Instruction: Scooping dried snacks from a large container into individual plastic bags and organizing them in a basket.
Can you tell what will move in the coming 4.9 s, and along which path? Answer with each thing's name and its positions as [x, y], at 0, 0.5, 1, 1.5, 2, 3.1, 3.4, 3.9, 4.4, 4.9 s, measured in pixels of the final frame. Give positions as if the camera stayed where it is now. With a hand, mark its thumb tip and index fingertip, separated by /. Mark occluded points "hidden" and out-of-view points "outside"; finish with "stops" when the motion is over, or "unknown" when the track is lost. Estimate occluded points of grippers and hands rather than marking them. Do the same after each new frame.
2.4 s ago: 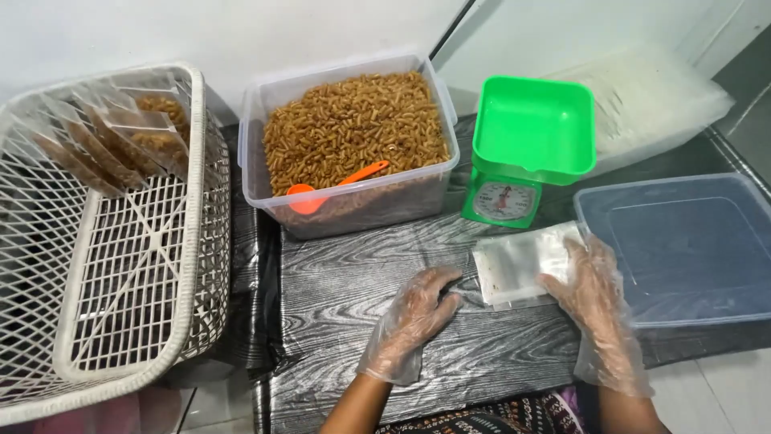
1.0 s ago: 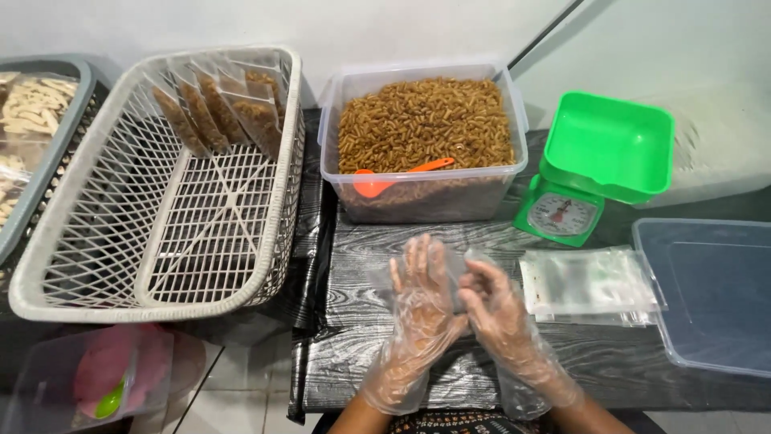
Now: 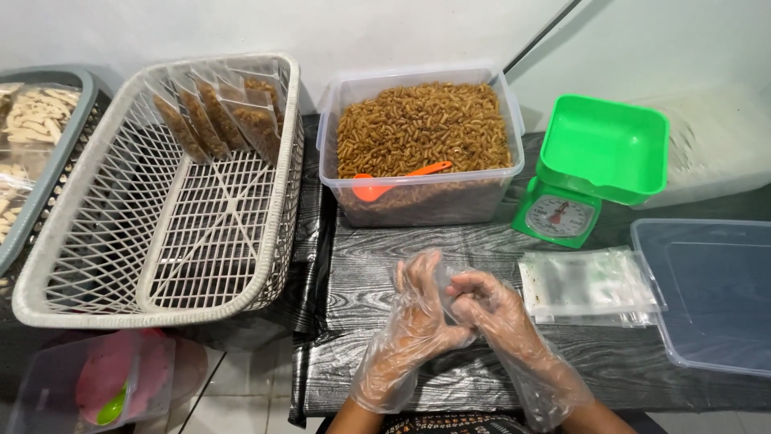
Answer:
orange plastic scoop: [395, 180] [395, 180] [395, 180] [395, 180] [395, 180] [390, 181] [364, 151] [402, 173] [402, 142] [383, 154]
small clear plastic bag: [431, 289] [431, 294] [425, 303] [438, 305] [431, 309] [360, 218] stops
left hand: [469, 324]/[438, 258] [469, 327]/[453, 267] [461, 292]/[452, 266] [466, 316]/[448, 278] [457, 335]/[443, 270] [385, 202]/[338, 166] [384, 199]/[338, 164] [378, 201]/[336, 167] stops
right hand: [458, 304]/[453, 283] [467, 302]/[468, 292] [480, 290]/[462, 286] [445, 312]/[445, 307] [467, 304]/[442, 298] [423, 180]/[422, 174] [393, 165]/[395, 157] [418, 166]/[424, 161] [423, 129]/[429, 127] [420, 154]/[432, 155]

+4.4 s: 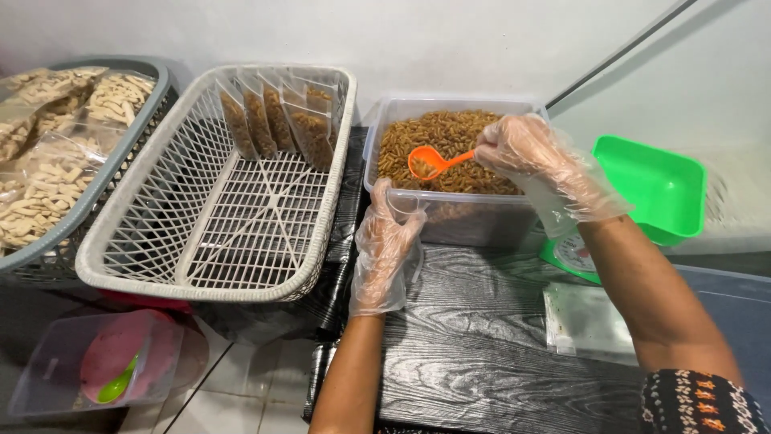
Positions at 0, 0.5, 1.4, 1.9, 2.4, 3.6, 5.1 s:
orange plastic scoop: [451, 162] [435, 170] [421, 174] [456, 187] [447, 155] [424, 186] [431, 153]
right hand: [473, 152]/[478, 151] [471, 174]/[481, 176] [442, 169]/[451, 174] [476, 178]/[470, 172] [475, 150]/[472, 143] [446, 174]/[438, 165] [469, 167]/[464, 175]

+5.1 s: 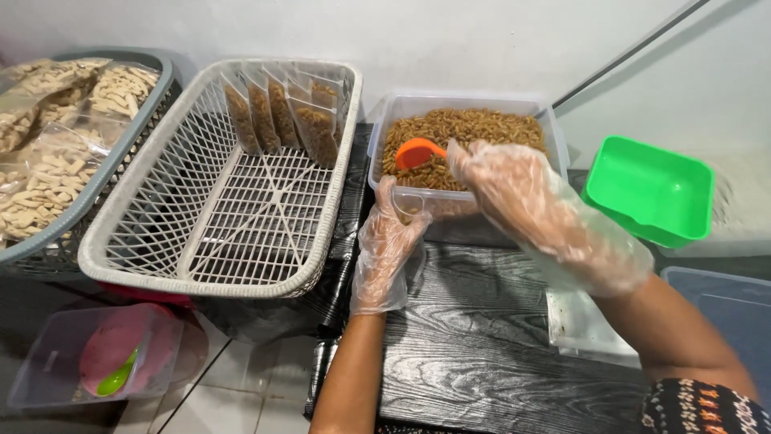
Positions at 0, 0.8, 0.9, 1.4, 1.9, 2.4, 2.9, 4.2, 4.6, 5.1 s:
orange plastic scoop: [438, 151] [463, 183] [466, 185] [464, 151] [443, 173] [440, 148] [436, 184] [444, 163] [438, 175] [443, 153]
right hand: [477, 166]/[471, 174] [484, 178]/[471, 172] [487, 177]/[476, 168] [499, 143]/[485, 138] [480, 173]/[484, 182] [464, 156]/[463, 155] [466, 153]/[468, 152] [468, 150]/[474, 154] [467, 183]/[463, 177] [469, 150]/[463, 145]

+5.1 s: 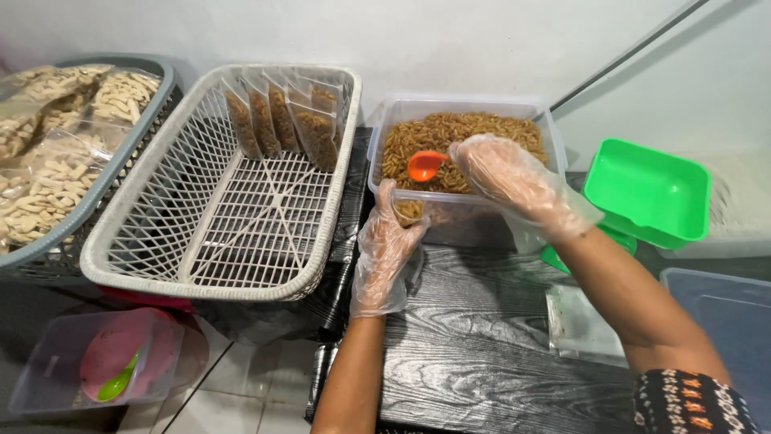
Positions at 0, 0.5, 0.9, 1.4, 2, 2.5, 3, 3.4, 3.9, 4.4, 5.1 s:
orange plastic scoop: [442, 158] [445, 188] [464, 187] [451, 162] [437, 181] [449, 187] [439, 198] stops
small clear plastic bag: [407, 221] [406, 219] [406, 220] [407, 219] [407, 218] [408, 216] [407, 223] [422, 257] [424, 268] [427, 260] [440, 265]
left hand: [427, 217]/[391, 180] [432, 214]/[393, 179] [428, 215]/[392, 178] [428, 217]/[393, 179] [429, 217]/[393, 179] [426, 217]/[393, 180] [431, 224]/[383, 181] [445, 276]/[390, 225] [446, 295]/[410, 253] [443, 297]/[390, 252] [409, 290]/[401, 279]
right hand: [468, 155]/[462, 150] [470, 172]/[456, 167] [487, 173]/[475, 167] [486, 153]/[474, 149] [469, 211]/[458, 199] [461, 171]/[459, 162] [424, 218]/[427, 215] [433, 243]/[448, 253] [443, 266]/[451, 267] [449, 245]/[454, 254] [489, 254]/[486, 254]

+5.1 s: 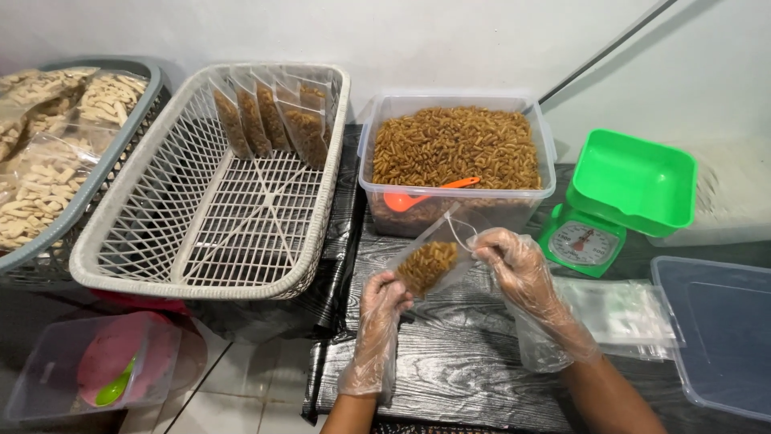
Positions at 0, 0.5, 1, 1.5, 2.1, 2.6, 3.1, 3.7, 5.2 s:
orange plastic scoop: [425, 195] [425, 195] [425, 195] [425, 195] [425, 195] [425, 195] [425, 195] [422, 190] [445, 157]
small clear plastic bag: [430, 260] [434, 258] [439, 263] [446, 260] [441, 262] [440, 265] [405, 250] [397, 256] [399, 238]
left hand: [401, 287]/[393, 276] [403, 287]/[400, 264] [411, 292]/[405, 275] [411, 288]/[400, 288] [408, 287]/[409, 278] [415, 284]/[399, 274] [430, 258]/[391, 223] [426, 274]/[376, 233] [419, 254]/[379, 223]
right hand: [477, 249]/[475, 249] [492, 243]/[490, 247] [500, 247]/[497, 250] [510, 242]/[507, 246] [499, 252]/[496, 252] [477, 261]/[476, 264] [424, 213]/[434, 216] [443, 192]/[444, 185] [476, 150]/[473, 153]

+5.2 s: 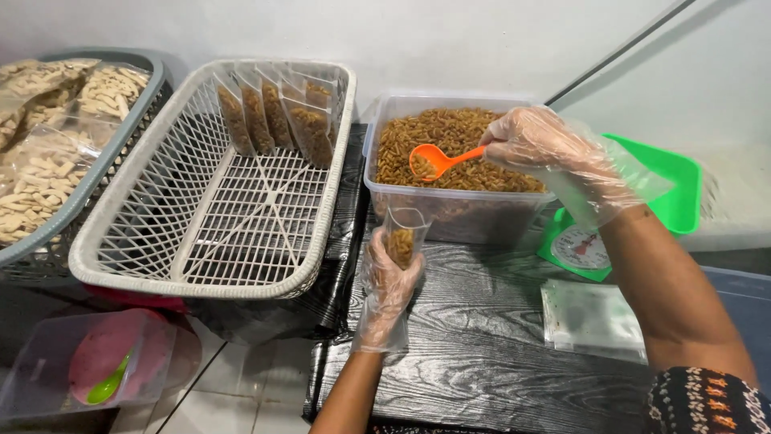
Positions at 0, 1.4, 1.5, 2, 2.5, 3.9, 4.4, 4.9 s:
orange plastic scoop: [453, 160] [425, 186] [434, 188] [443, 172] [430, 188] [430, 197] stops
small clear plastic bag: [404, 240] [398, 248] [398, 248] [400, 248] [402, 243] [445, 267] [458, 269] [677, 148]
left hand: [423, 257]/[383, 225] [420, 262]/[379, 240] [420, 262]/[381, 239] [423, 261]/[383, 239] [420, 258]/[381, 235] [467, 290]/[430, 252] [452, 295]/[436, 264] [447, 291]/[440, 272]
right hand: [485, 154]/[482, 157] [443, 181]/[447, 182] [451, 183]/[449, 183] [471, 165]/[461, 164] [464, 196]/[460, 192] [451, 265]/[469, 264] [479, 262]/[485, 267] [715, 155]/[731, 162]

